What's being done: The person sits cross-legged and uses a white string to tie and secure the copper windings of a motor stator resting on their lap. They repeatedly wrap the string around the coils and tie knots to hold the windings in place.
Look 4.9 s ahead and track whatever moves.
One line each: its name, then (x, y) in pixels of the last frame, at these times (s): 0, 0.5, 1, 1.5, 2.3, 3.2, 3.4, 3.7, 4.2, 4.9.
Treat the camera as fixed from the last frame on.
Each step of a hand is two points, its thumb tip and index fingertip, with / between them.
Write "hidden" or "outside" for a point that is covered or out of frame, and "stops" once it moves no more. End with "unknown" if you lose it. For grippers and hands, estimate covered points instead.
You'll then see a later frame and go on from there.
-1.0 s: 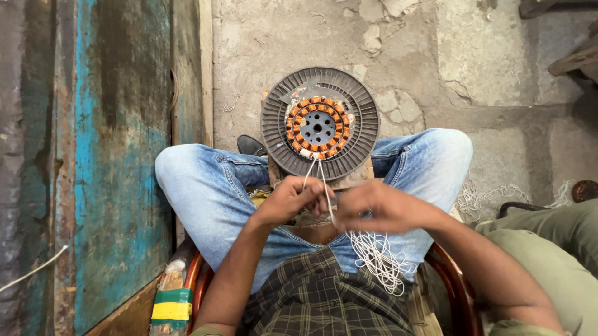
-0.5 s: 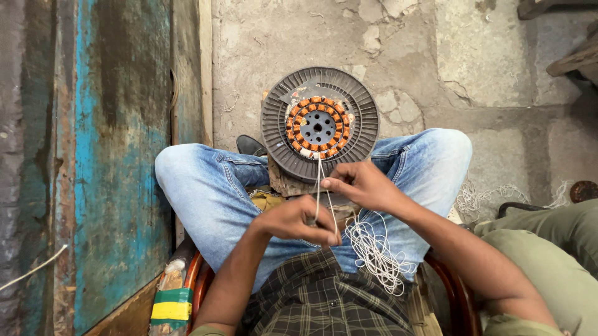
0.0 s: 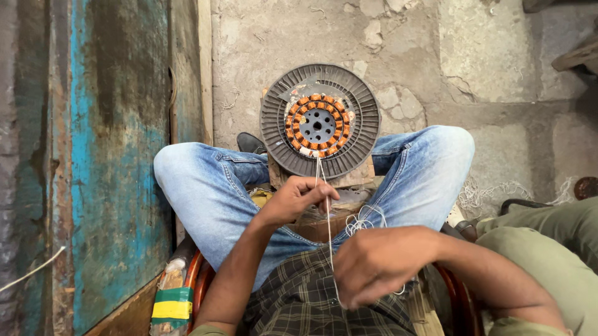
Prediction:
white string: (329, 224) (319, 183) (316, 198) (318, 199) (316, 225) (322, 177) (320, 175) (318, 172) stops
left hand: (324, 188)/(333, 200) (328, 194)/(333, 200) (313, 169)/(316, 158) (313, 152)/(312, 149) (330, 186)/(319, 177) (325, 164)/(326, 152) (320, 160)/(319, 153) (310, 159)/(312, 145) (316, 161)/(315, 153) (313, 164)/(318, 150)
right hand: (355, 304)/(350, 300) (322, 174)/(319, 174) (327, 243)/(323, 237) (327, 250)/(333, 244) (333, 300)/(331, 291) (321, 180)/(325, 181) (320, 183)/(323, 180) (318, 184)/(320, 179) (319, 185)/(319, 180) (308, 223)/(316, 212)

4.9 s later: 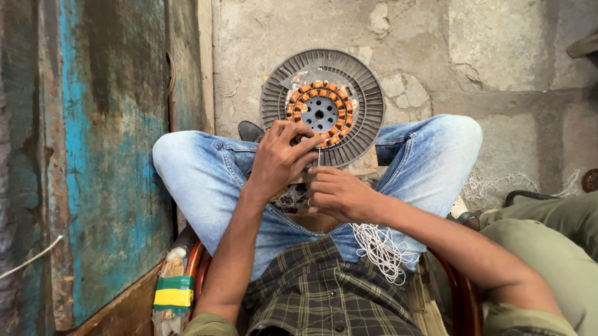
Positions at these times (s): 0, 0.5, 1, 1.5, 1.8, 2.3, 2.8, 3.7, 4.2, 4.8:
white string: (320, 161) (318, 161) (311, 194) (316, 185) (315, 203) (285, 185) (273, 133) (284, 136) (293, 117) (313, 143)
left hand: (315, 154)/(320, 139) (312, 152)/(316, 142) (317, 191)/(318, 182) (298, 198)/(291, 186) (314, 232)/(318, 200) (249, 127)/(222, 105) (196, 71)/(206, 79) (207, 52)/(182, 31) (210, 77)/(230, 78) (286, 117)/(292, 117)
right hand: (309, 213)/(318, 202) (301, 216)/(317, 209) (312, 223)/(316, 217) (341, 186)/(342, 189) (319, 216)/(320, 213) (314, 224)/(312, 216) (333, 197)/(325, 192) (336, 199)/(325, 198) (355, 160)/(346, 165) (339, 167)/(334, 172)

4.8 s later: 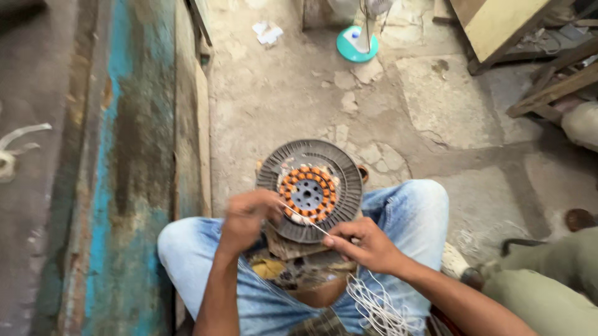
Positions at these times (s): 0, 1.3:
white string: (305, 219) (291, 213)
left hand: (278, 200)/(283, 199) (253, 183)/(259, 187)

